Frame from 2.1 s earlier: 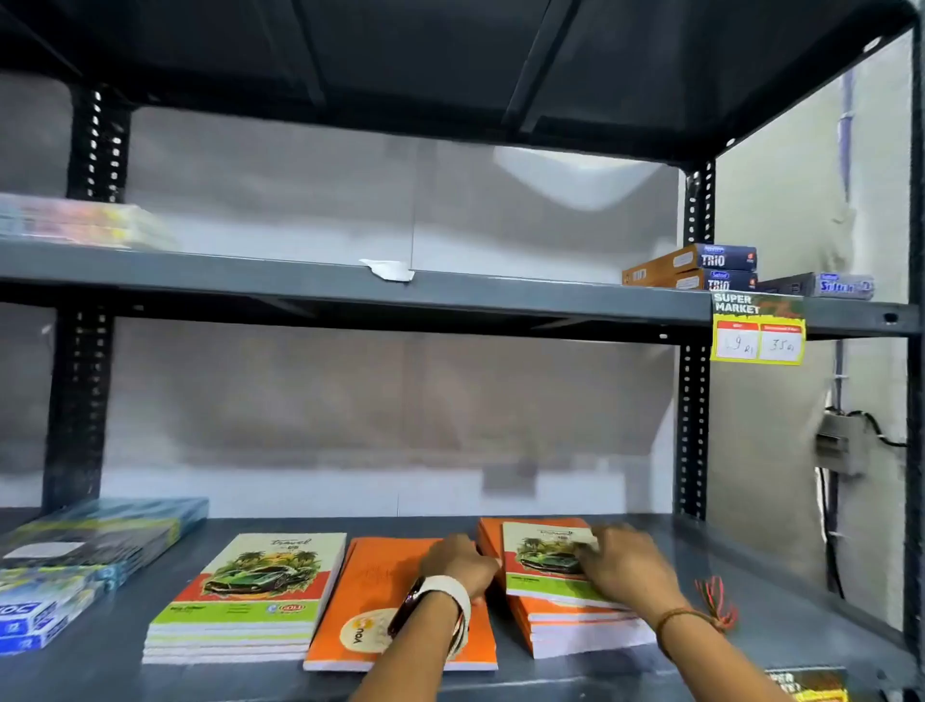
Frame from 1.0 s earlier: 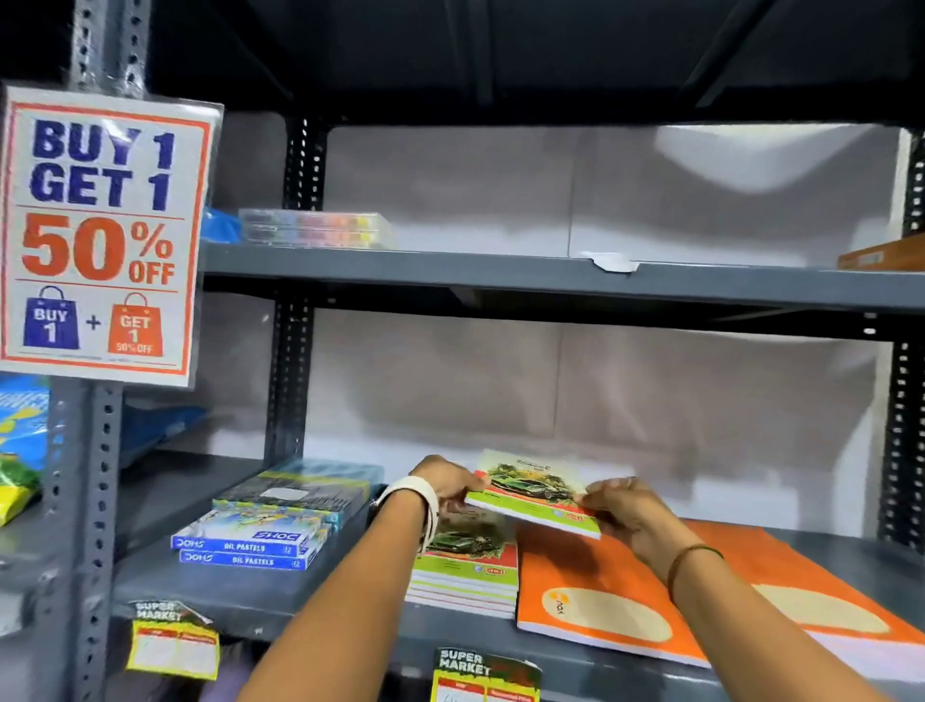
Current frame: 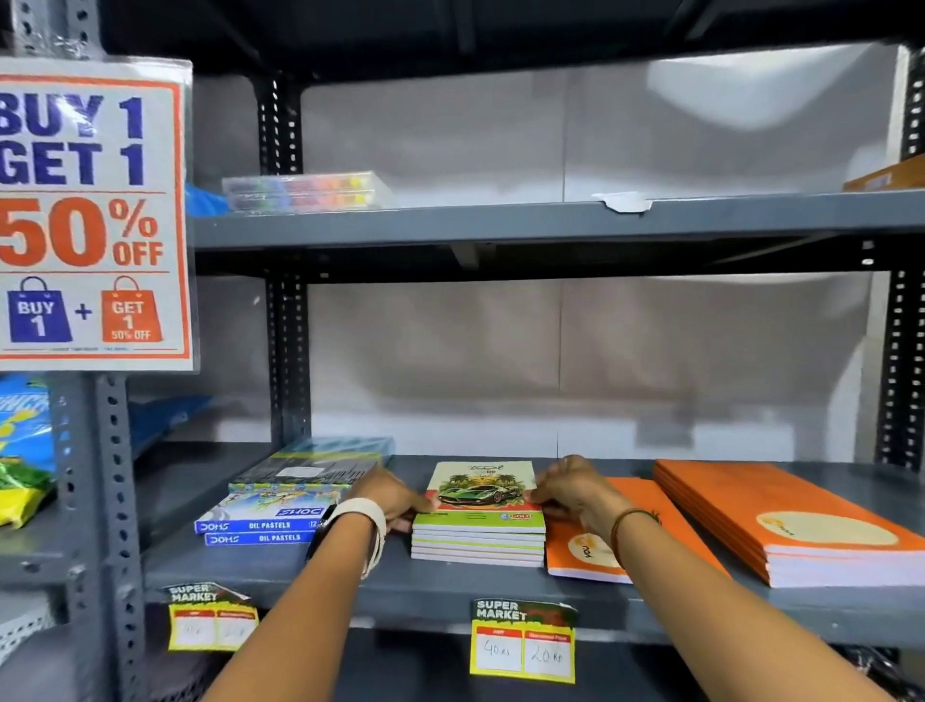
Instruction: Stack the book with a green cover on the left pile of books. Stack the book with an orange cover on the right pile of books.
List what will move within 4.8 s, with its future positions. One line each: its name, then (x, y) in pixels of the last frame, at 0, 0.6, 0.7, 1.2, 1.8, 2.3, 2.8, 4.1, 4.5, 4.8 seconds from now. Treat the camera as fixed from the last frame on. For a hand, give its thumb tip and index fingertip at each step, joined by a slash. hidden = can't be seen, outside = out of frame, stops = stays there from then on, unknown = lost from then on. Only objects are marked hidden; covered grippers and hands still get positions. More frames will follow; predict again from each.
orange notebook: (614, 533) (614, 533) (614, 533) (616, 525) (660, 470) (814, 473) (835, 497) stops
left hand: (438, 509)/(418, 505) (501, 470)/(491, 472) (536, 485)/(524, 487) (564, 510)/(536, 479) (592, 466)/(571, 481) (700, 470)/(689, 472) (708, 490)/(688, 494) unknown
right hand: (525, 500)/(536, 481) (620, 477)/(621, 478) (660, 489)/(652, 484) (671, 490)/(669, 490) (694, 437)/(703, 431) (805, 454)/(810, 454) (804, 479)/(822, 478) unknown

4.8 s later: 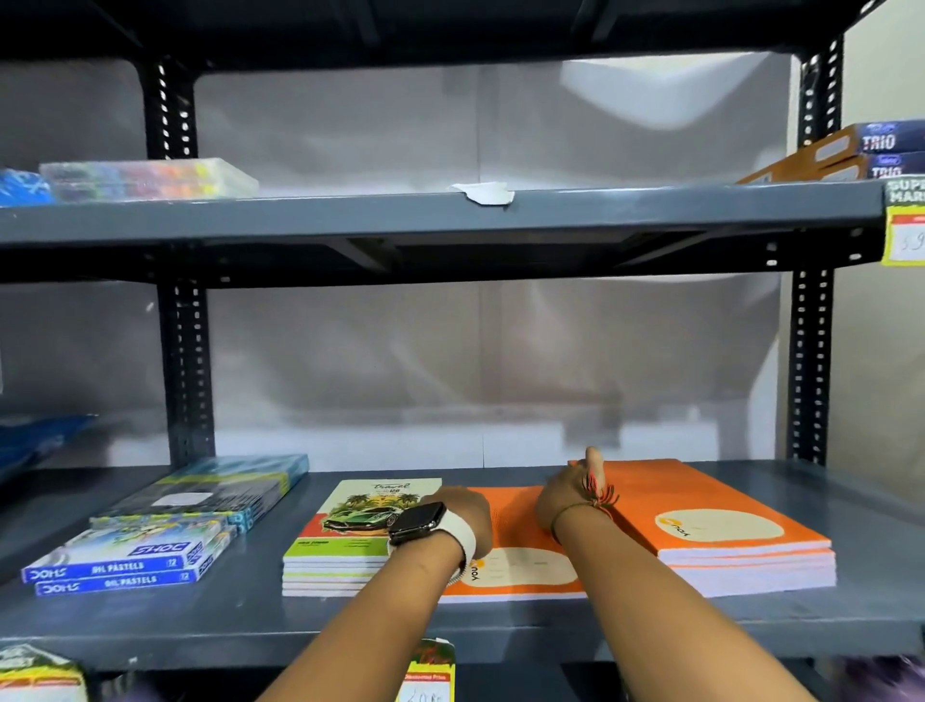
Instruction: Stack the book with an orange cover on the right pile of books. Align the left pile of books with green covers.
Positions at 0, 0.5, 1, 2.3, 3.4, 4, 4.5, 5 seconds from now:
green notebook with car cover: (361, 514) (361, 514) (361, 514) (361, 514) (361, 514) (378, 516) (386, 517) (376, 509)
orange notebook: hidden (511, 521) (592, 442) (690, 498) stops
pile of green notebooks: (344, 560) (344, 560) (344, 560) (344, 560) (344, 560) (379, 561) (388, 561) (378, 553)

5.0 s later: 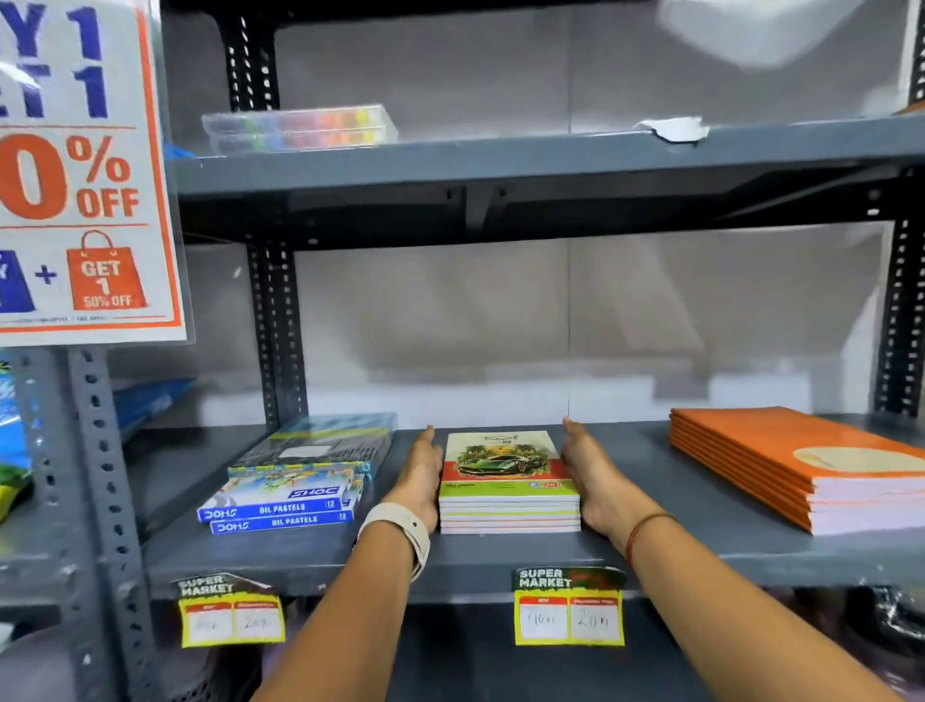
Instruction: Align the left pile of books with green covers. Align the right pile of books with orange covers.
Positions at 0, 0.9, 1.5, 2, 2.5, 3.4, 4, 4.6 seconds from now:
orange notebook: (809, 443) (809, 443) (809, 443) (809, 443) (809, 443) (809, 443) (800, 453) (773, 460)
pile of orange notebooks: (812, 485) (812, 485) (812, 485) (812, 485) (812, 485) (812, 485) (808, 501) (785, 507)
left hand: (435, 430)/(460, 451) (502, 539)/(485, 492) (496, 497)/(476, 481) (495, 505)/(472, 474) (499, 513)/(479, 474) (502, 361)/(474, 357) (700, 413)/(701, 431) (677, 398)/(719, 418)
right hand: (563, 422)/(542, 460) (537, 548)/(532, 493) (530, 500)/(527, 479) (529, 503)/(523, 476) (526, 528)/(524, 481) (589, 364)/(607, 372) (873, 357)/(857, 374) (803, 374)/(766, 419)

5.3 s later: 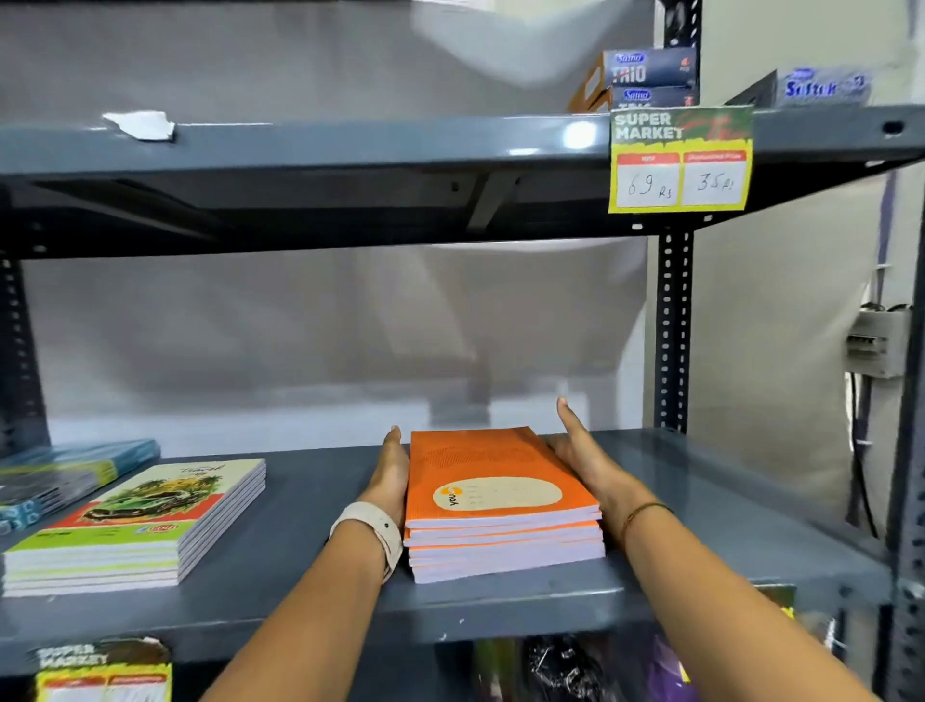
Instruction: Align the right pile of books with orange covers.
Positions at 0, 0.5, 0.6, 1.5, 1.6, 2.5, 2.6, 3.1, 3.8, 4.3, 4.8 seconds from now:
orange notebook: (488, 472) (489, 480) (489, 479) (477, 482) (476, 480) (466, 481) (466, 481) (465, 483) (472, 485) stops
pile of orange notebooks: (499, 524) (500, 532) (499, 530) (488, 532) (485, 529) (475, 528) (475, 528) (476, 530) (479, 532) stops
left hand: (395, 424)/(439, 459) (405, 442)/(453, 470) (404, 439)/(453, 467) (460, 582)/(444, 532) (452, 579)/(439, 529) (445, 540)/(440, 521) (445, 540)/(440, 521) (448, 532)/(436, 493) (448, 535)/(433, 505) (450, 533)/(414, 475) (451, 538)/(431, 487)
right hand: (555, 397)/(528, 455) (567, 406)/(522, 457) (567, 406)/(530, 455) (546, 582)/(546, 510) (545, 581)/(543, 511) (532, 550)/(535, 512) (532, 551)/(535, 513) (527, 532)/(529, 498) (527, 554)/(532, 504) (527, 507)/(533, 485) (519, 556)/(535, 493)

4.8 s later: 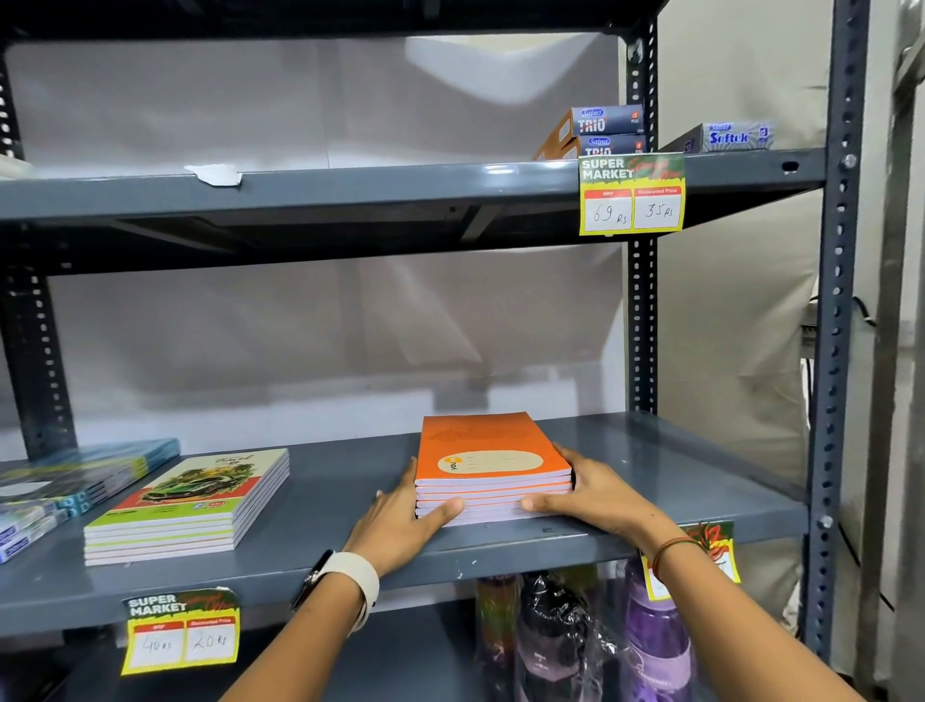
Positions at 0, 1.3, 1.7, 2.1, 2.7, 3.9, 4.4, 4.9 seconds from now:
orange notebook: (486, 446) (486, 444) (487, 444) (485, 445) (485, 445) (488, 451) (491, 463) (488, 468)
pile of orange notebooks: (491, 485) (491, 483) (492, 483) (491, 483) (491, 484) (496, 494) (500, 508) (498, 513)
left hand: (463, 497)/(442, 460) (467, 511)/(450, 485) (466, 508)/(449, 485) (469, 510)/(452, 488) (466, 483)/(448, 477) (395, 409)/(444, 442) (396, 393)/(436, 418) (396, 399)/(437, 418)
right hand: (518, 506)/(529, 459) (530, 504)/(531, 473) (531, 510)/(531, 477) (538, 519)/(533, 477) (537, 458)/(535, 448) (562, 384)/(542, 433) (529, 380)/(503, 408) (522, 387)/(496, 413)

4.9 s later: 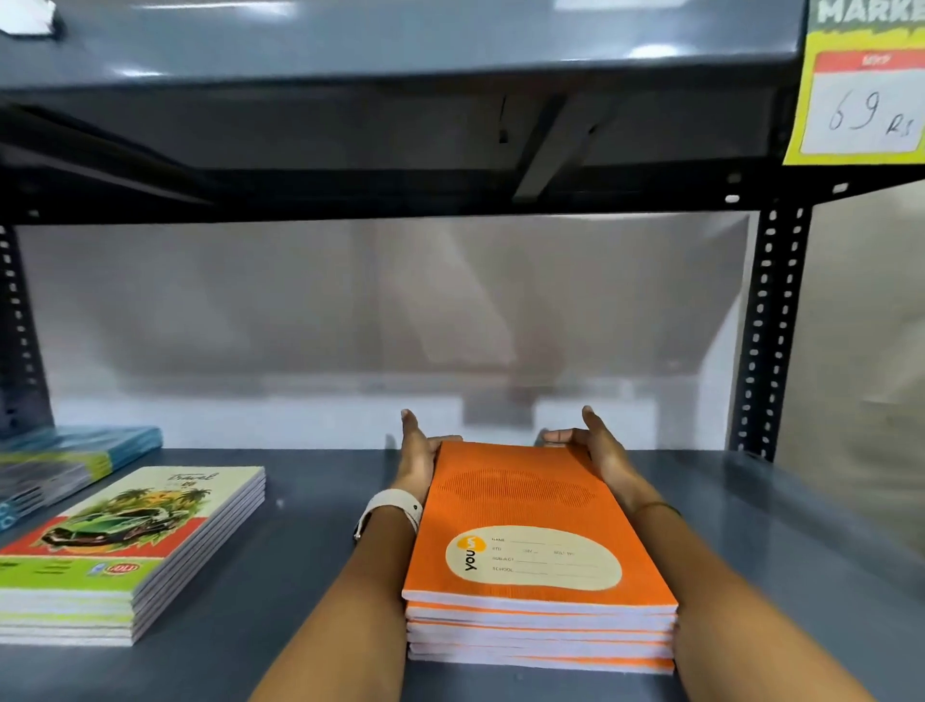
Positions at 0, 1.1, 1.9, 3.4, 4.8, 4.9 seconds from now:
pile of orange notebooks: (535, 589) (531, 604) (530, 608) (527, 595) stops
left hand: (409, 411)/(463, 441) (498, 621)/(465, 527) (498, 629)/(465, 530) (496, 675)/(466, 544) (413, 451)/(418, 457) (385, 420)/(393, 430)
right hand: (583, 410)/(543, 442) (577, 617)/(597, 511) (567, 654)/(602, 508) (571, 677)/(609, 508) (582, 432)/(609, 431) (560, 398)/(577, 410)

